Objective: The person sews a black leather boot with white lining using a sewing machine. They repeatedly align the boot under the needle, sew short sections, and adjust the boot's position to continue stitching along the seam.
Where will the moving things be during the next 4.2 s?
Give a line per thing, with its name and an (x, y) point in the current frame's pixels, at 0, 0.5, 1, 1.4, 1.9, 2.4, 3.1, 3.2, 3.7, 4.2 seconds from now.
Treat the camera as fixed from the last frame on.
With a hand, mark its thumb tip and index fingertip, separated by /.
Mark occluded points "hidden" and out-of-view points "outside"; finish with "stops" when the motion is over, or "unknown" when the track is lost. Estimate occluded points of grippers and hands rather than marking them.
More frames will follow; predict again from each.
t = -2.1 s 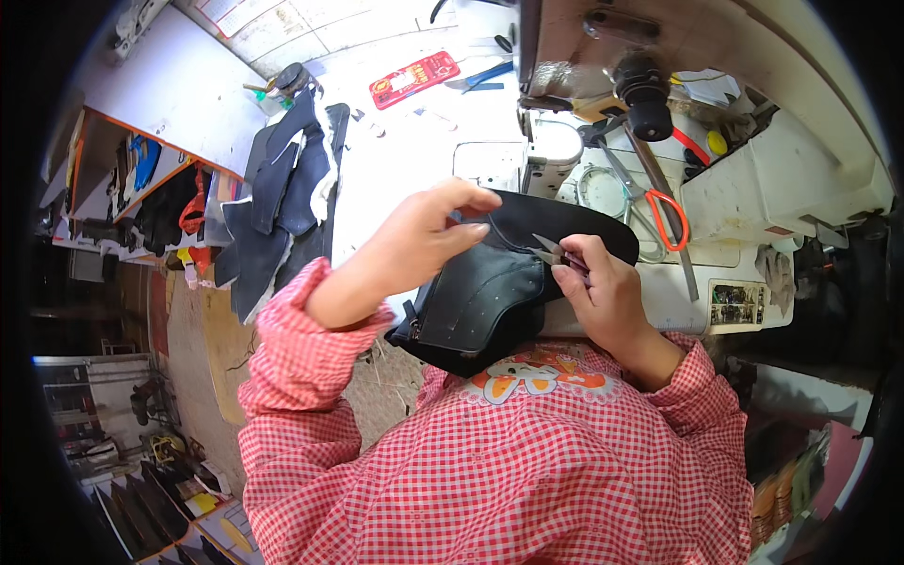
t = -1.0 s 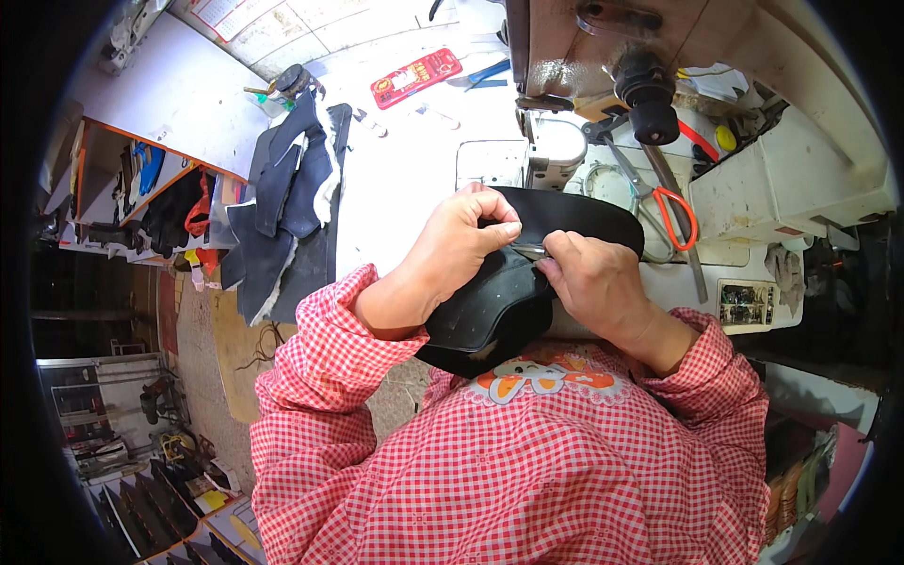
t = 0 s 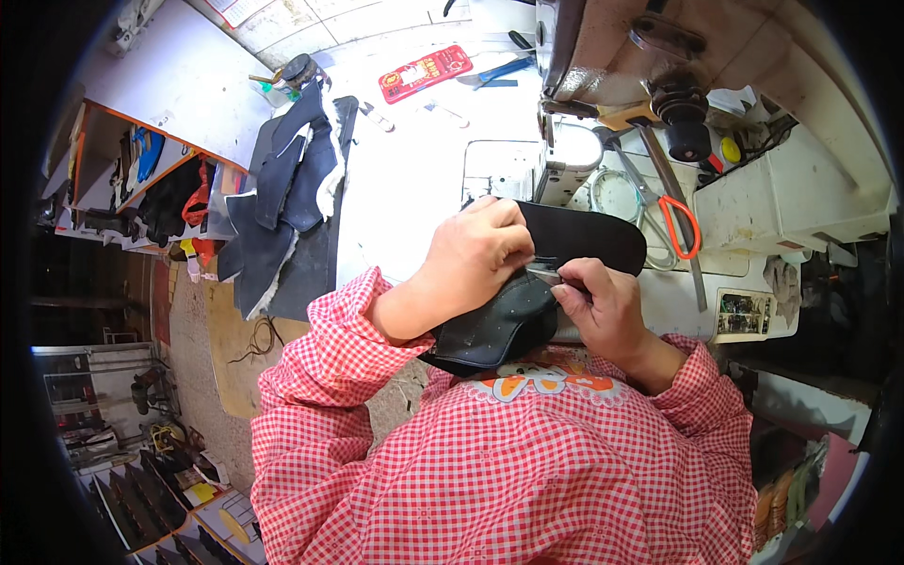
black leather boot upper with white fleece lining: (516, 290) (514, 287) (494, 286) (492, 284) (499, 279) (514, 282) (476, 248) (478, 248) (477, 242) (374, 226)
small pink thread snips: (554, 275) (557, 264) (518, 241) (500, 221) (574, 226) (593, 297) (509, 259) (505, 257) (542, 267) (586, 278)
left hand: (518, 259)/(522, 248) (499, 234)/(492, 240) (437, 174)/(442, 189) (447, 173)/(449, 190) (415, 138)/(423, 141) (496, 247)/(492, 229) (467, 294)/(476, 287) (468, 296)/(479, 288) (462, 284)/(473, 273) (381, 257)/(371, 252)
right hand: (552, 288)/(565, 275) (557, 280)/(572, 260) (525, 260)/(542, 243) (507, 242)/(524, 228) (567, 242)/(591, 214) (568, 285)/(574, 274) (516, 263)/(536, 256) (509, 263)/(530, 255) (526, 253)/(542, 252) (591, 290)/(591, 268)

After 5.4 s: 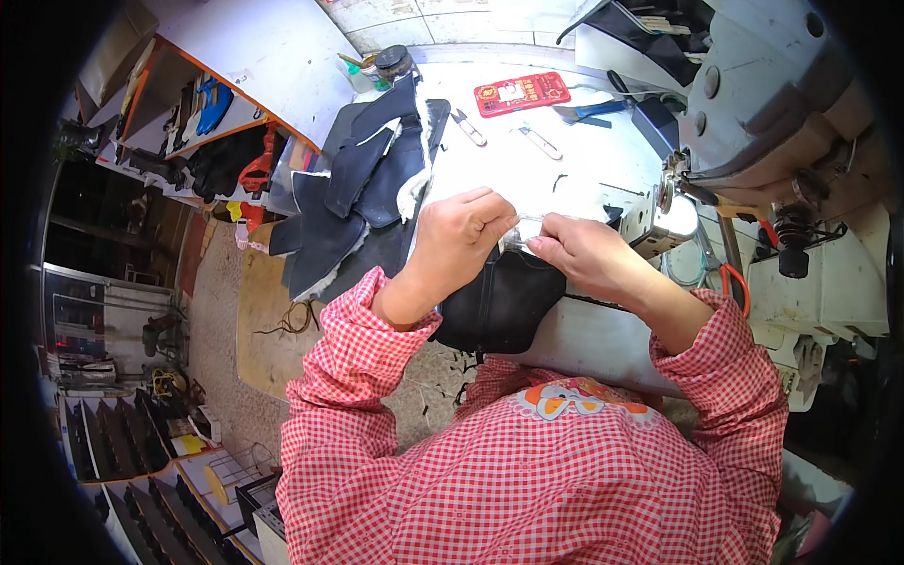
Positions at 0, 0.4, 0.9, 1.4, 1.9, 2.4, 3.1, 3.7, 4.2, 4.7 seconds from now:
black leather boot upper with white fleece lining: (504, 282) (503, 285) (501, 279) (509, 260) (504, 281) (508, 290) (504, 296) (456, 246) (467, 236) (466, 250)
small pink thread snips: (531, 223) (532, 224) (533, 226) (642, 310) (669, 308) stops
left hand: (513, 221)/(504, 219) (509, 214)/(498, 215) (430, 143)/(423, 116) (494, 214)/(500, 211) (501, 295)/(507, 279) (497, 297)/(510, 285) (501, 302)/(503, 284) (451, 263)/(452, 250) (474, 295)/(456, 264) (490, 296)/(469, 255)
right hand: (529, 242)/(550, 248) (527, 245)/(551, 248) (539, 239)/(557, 243) (637, 318)/(652, 310) (557, 296)/(558, 268) (519, 237)/(538, 232) (510, 241)/(527, 237) (483, 292)/(479, 233) (500, 321)/(483, 291) (490, 283)/(480, 253)

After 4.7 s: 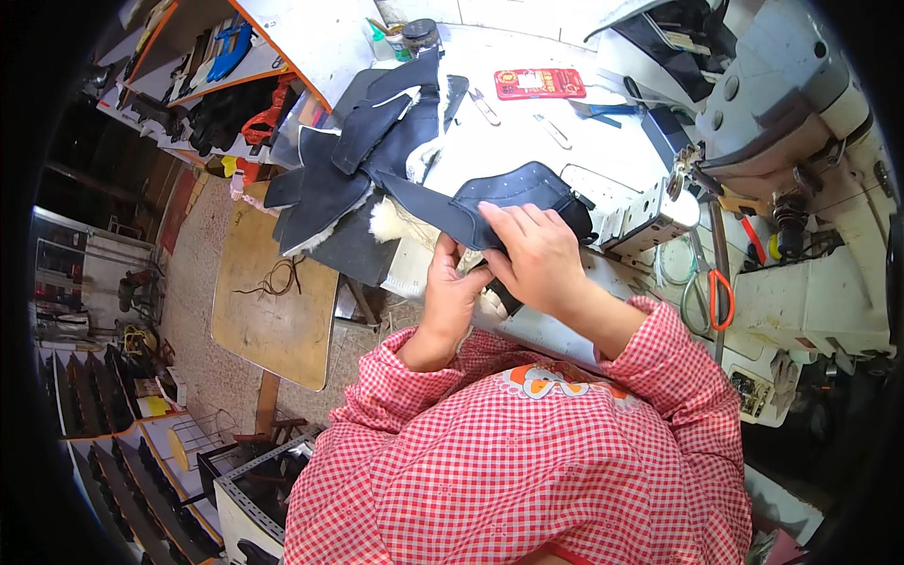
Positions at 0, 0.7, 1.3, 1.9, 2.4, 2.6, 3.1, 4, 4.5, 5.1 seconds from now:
black leather boot upper with white fleece lining: (477, 215) (461, 124) (501, 201) (501, 197) (510, 177) (509, 171) (507, 173) (499, 186) (512, 176) (526, 145)
left hand: (492, 266)/(475, 223) (520, 224)/(527, 185) (500, 234)/(506, 218) (511, 264)/(514, 235) (496, 220)/(505, 206) (515, 202)/(515, 181) (510, 189)/(506, 165) (507, 262)/(511, 240) (469, 235)/(481, 220) (456, 153)/(464, 140)
right hand: (494, 252)/(489, 220) (541, 201)/(538, 184) (529, 278)/(527, 255) (552, 213)/(545, 206) (533, 186)/(528, 171) (548, 183)/(539, 177) (539, 212)/(531, 204) (528, 212)/(528, 206) (531, 173)/(514, 166) (538, 181)/(528, 176)

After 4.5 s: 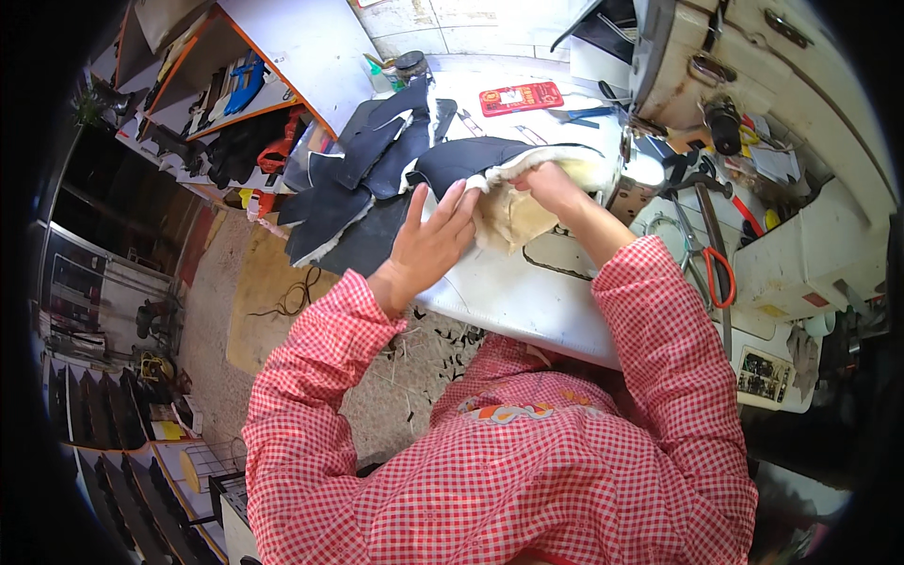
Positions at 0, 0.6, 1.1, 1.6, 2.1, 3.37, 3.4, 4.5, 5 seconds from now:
black leather boot upper with white fleece lining: (494, 177) (505, 148) (492, 171) (467, 208) (494, 217) (473, 191) (473, 192) (474, 198) (494, 165)
left hand: (456, 230)/(466, 215) (441, 159)/(446, 145) (427, 161)/(433, 148) (367, 171)/(361, 162) (504, 209)/(502, 162) (463, 246)/(470, 226) (465, 246)/(472, 225) (456, 251)/(461, 241) (493, 276)/(495, 242)
right hand: (514, 175)/(500, 172) (522, 182)/(512, 179) (485, 127)/(492, 116) (483, 134)/(497, 146) (516, 138)/(506, 154) (504, 238)/(493, 230) (503, 238)/(492, 231) (474, 251)/(473, 235) (487, 204)/(490, 196)

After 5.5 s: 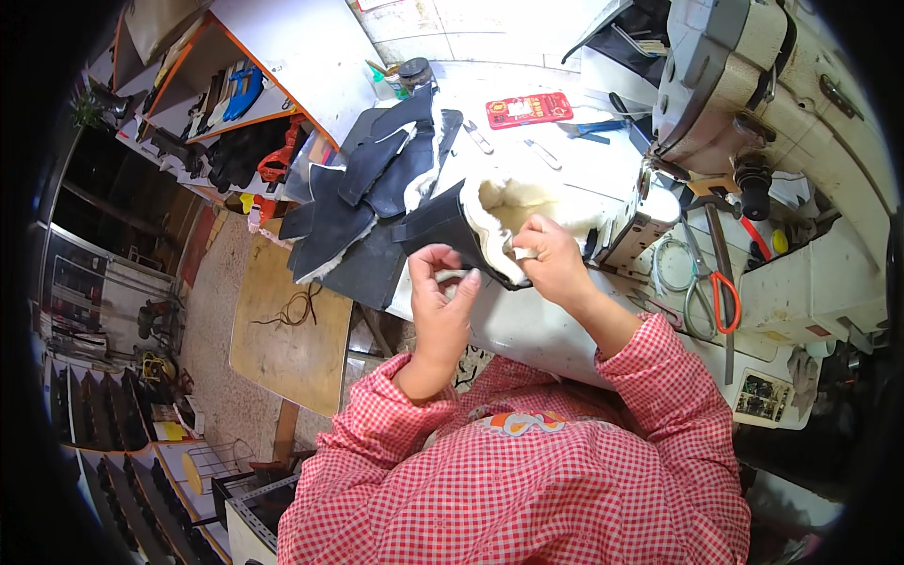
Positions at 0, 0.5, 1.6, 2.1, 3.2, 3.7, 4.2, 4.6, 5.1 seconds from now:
black leather boot upper with white fleece lining: (497, 226) (509, 221) (509, 225) (521, 283) (491, 225) (490, 227) (480, 238) stops
left hand: (471, 267)/(450, 248) (483, 274)/(499, 262) (496, 282)/(494, 261) (534, 376)/(547, 325) (507, 291)/(507, 263) (482, 294)/(482, 286) (472, 296)/(482, 282) (493, 304)/(486, 297) (486, 306)/(486, 298)
right hand: (519, 255)/(513, 250) (513, 259)/(516, 248) (535, 268)/(539, 268) (554, 340)/(559, 335) (519, 296)/(509, 280) (506, 275)/(496, 268) (509, 270)/(499, 262) (516, 277)/(508, 270) (508, 294)/(502, 284)

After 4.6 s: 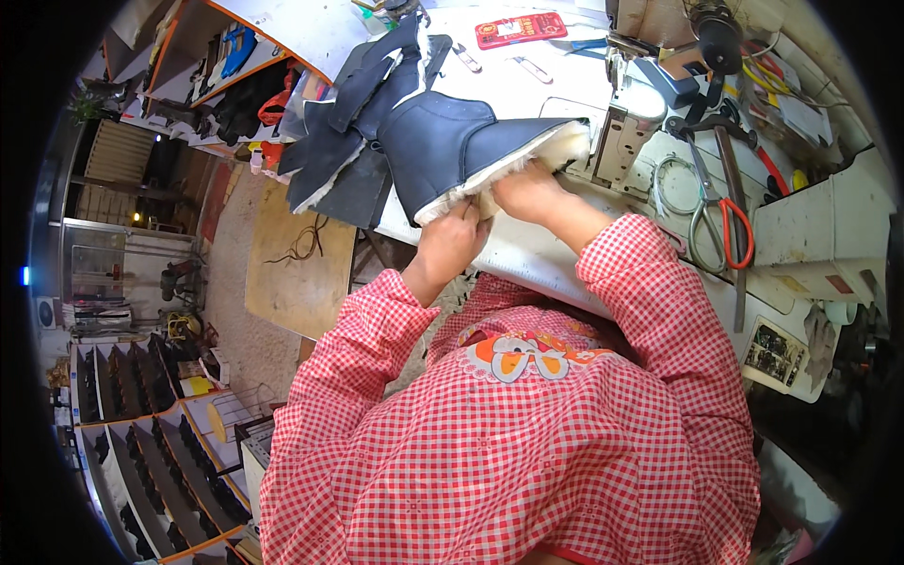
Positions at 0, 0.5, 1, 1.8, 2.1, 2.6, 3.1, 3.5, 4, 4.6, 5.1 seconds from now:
black leather boot upper with white fleece lining: (469, 153) (471, 148) (473, 152) (474, 139) (481, 130) (480, 135) (487, 130) (509, 159) (505, 163) (513, 127) (532, 97)
left hand: (481, 220)/(475, 213) (475, 223)/(474, 214) (476, 210)/(472, 201) (466, 186)/(493, 182) (477, 191)/(470, 169) (477, 209)/(475, 203) (472, 206)/(470, 175) (526, 133)/(506, 94) (510, 129)/(507, 135) (485, 41)/(501, 53) outside
right hand: (506, 193)/(501, 187) (497, 209)/(492, 201) (491, 202)/(483, 197) (485, 182)/(482, 179) (485, 170)/(481, 161) (483, 178)/(478, 170) (496, 183)/(496, 184) (508, 209)/(506, 207) (510, 228)/(513, 225) (598, 152)/(595, 138) (627, 130)/(628, 124)

